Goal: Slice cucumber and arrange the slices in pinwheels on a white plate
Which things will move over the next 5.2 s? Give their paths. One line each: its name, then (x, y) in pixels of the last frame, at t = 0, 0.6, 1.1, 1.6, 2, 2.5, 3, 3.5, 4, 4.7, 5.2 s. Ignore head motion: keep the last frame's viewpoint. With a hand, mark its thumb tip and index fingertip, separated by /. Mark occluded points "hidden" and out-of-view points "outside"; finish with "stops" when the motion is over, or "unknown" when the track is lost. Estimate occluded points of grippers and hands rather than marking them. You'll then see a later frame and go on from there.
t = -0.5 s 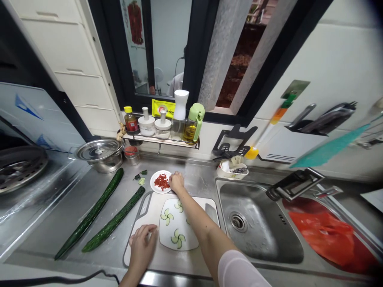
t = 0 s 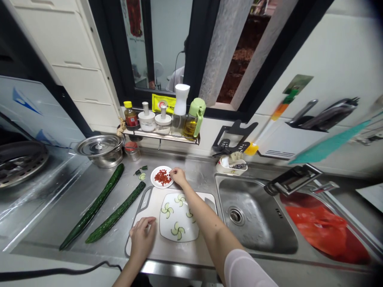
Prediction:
small red chili piece: (170, 175) (181, 197) (180, 199) stops
small red chili piece: hidden hidden hidden hidden hidden hidden hidden hidden (163, 180) (179, 189) (193, 216)
left hand: (154, 222)/(156, 220) (162, 209)/(163, 208) (166, 205)/(167, 202) (175, 199)/(175, 196) (177, 198)/(177, 196) (176, 197)/(177, 196) (170, 214)/(171, 212) (162, 218)/(163, 215) (158, 218)/(159, 216) (170, 211)/(170, 209) (185, 214)/(184, 213)
right hand: (171, 172)/(169, 173) (183, 196)/(182, 197) (181, 198)/(180, 200) (180, 199)/(181, 200) (182, 199)/(181, 199) (183, 197)/(183, 198) (179, 186)/(177, 187) (164, 181)/(163, 182) (164, 179)/(163, 181) (180, 187)/(180, 188) (193, 213)/(193, 215)

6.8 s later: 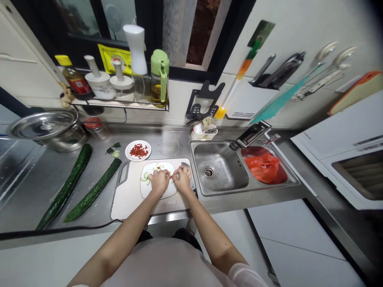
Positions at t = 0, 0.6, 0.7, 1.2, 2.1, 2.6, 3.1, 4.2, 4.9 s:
small red chili piece: hidden hidden hidden hidden hidden (144, 149) (158, 168) (158, 187) (159, 189)
left hand: (169, 175)/(169, 176) (166, 174)/(167, 172) (163, 175)/(164, 173) (153, 184)/(154, 181) (146, 184)/(147, 182) (145, 185)/(147, 182) (144, 186)/(146, 183) (155, 190)/(157, 188) (156, 190)/(158, 187)
right hand: (174, 176)/(174, 175) (178, 173)/(177, 172) (180, 171)/(179, 170) (157, 157)/(156, 157) (139, 153)/(138, 155) (144, 147)/(144, 148) (158, 166)/(159, 167) (159, 188)/(159, 189) (162, 188)/(161, 189)

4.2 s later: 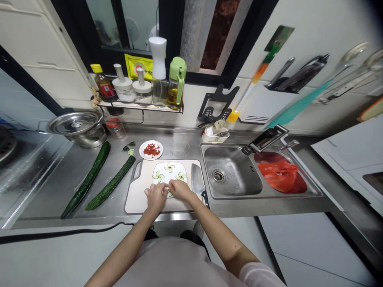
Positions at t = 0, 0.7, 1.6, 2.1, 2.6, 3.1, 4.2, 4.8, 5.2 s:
small red chili piece: hidden hidden hidden hidden hidden (156, 147) (165, 159) (162, 174) (160, 176)
left hand: (166, 189)/(168, 187) (167, 188)/(169, 186) (165, 187)/(167, 185) (163, 186)/(164, 184) (161, 186)/(162, 185) (156, 185)/(157, 183) (155, 182)/(156, 180) (151, 176)/(152, 175) (154, 175)/(155, 173)
right hand: (170, 187)/(170, 188) (172, 187)/(171, 188) (174, 186)/(172, 187) (179, 172)/(178, 173) (165, 145)/(164, 147) (157, 146)/(156, 147) (164, 157)/(165, 158) (163, 172)/(163, 173) (161, 174)/(161, 176)

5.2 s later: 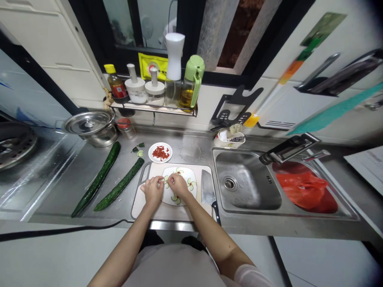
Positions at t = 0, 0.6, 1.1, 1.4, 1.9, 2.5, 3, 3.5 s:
left hand: (162, 181)/(163, 179) (164, 180)/(165, 177) (164, 180)/(165, 178) (164, 180)/(165, 178) (164, 180)/(165, 178) (161, 180)/(162, 178) (160, 192)/(158, 187) (163, 194)/(161, 188)
right hand: (169, 180)/(169, 182) (168, 181)/(168, 182) (169, 180)/(169, 181) (169, 180)/(169, 181) (169, 180)/(169, 181) (192, 176)/(190, 178) (197, 195)/(197, 191) (195, 198)/(195, 193)

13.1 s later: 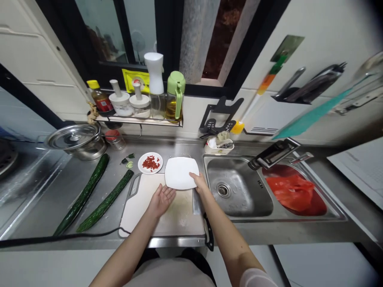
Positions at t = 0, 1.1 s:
empty white square plate: (181, 173) (180, 162)
left hand: (162, 183)/(169, 184) (171, 171)/(169, 172)
right hand: (188, 173)/(190, 169) (188, 163)/(192, 161)

